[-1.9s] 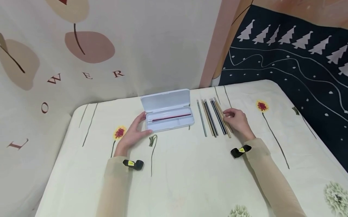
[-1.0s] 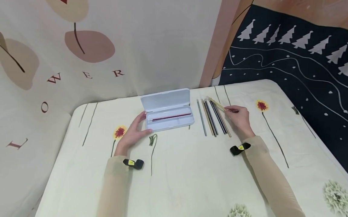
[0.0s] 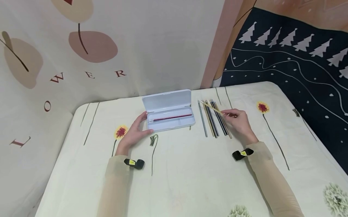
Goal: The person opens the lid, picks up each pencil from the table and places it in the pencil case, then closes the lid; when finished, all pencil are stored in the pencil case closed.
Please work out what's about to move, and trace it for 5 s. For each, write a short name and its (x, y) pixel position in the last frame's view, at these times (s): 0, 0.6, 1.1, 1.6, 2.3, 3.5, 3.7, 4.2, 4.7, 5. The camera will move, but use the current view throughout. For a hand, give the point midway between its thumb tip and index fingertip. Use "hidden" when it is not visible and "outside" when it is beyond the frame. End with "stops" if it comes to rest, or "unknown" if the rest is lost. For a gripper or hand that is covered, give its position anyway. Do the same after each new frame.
yellow pencil: (216, 110) (207, 112) (195, 113) (185, 113) (174, 113) (171, 117) stops
right hand: (219, 114) (208, 113) (198, 114) (189, 113) (178, 113) (170, 115) (170, 115) (172, 114) (181, 112) (188, 112)

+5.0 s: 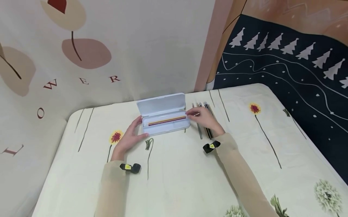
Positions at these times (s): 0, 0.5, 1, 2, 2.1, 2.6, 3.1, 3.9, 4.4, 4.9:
beige pencil: (216, 121) (216, 121) (216, 121) (216, 121) (216, 121) (217, 121) (217, 119) (216, 115) (216, 114) (210, 114)
right hand: (182, 115) (194, 114) (205, 113) (211, 118) (211, 118) (212, 117) (212, 117) (214, 116) (214, 114) (208, 114)

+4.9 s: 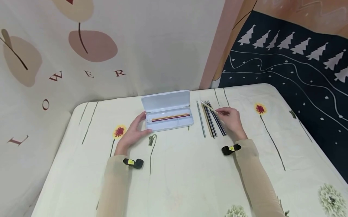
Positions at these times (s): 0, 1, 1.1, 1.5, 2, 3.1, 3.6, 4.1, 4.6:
beige pencil: (215, 112) (202, 114) (200, 114) (197, 115) (191, 115) (174, 113) (168, 113) (166, 113) (168, 115)
right hand: (213, 112) (200, 115) (199, 115) (195, 116) (190, 116) (171, 113) (165, 113) stops

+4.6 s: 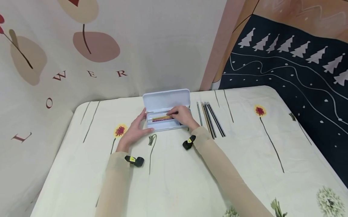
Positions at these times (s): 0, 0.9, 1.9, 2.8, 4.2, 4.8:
right hand: (164, 115) (166, 114) (184, 113) (201, 114) (214, 116) (213, 117)

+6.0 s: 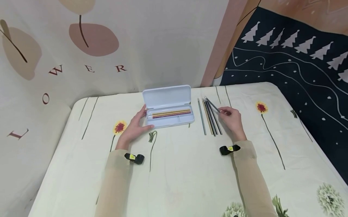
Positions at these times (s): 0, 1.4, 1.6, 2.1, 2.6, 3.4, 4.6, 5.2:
dark gray pencil: (219, 110) (205, 111) (203, 111) (197, 111) (189, 110) (174, 107) (169, 109) (170, 111)
right hand: (216, 112) (204, 113) (202, 113) (196, 113) (189, 113) (174, 108) (166, 110) (168, 109)

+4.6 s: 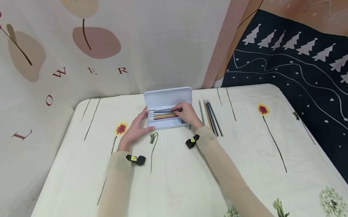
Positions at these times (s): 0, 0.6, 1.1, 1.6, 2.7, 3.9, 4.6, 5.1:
right hand: (168, 111) (169, 110) (174, 110) (181, 110) (202, 112) (212, 115) stops

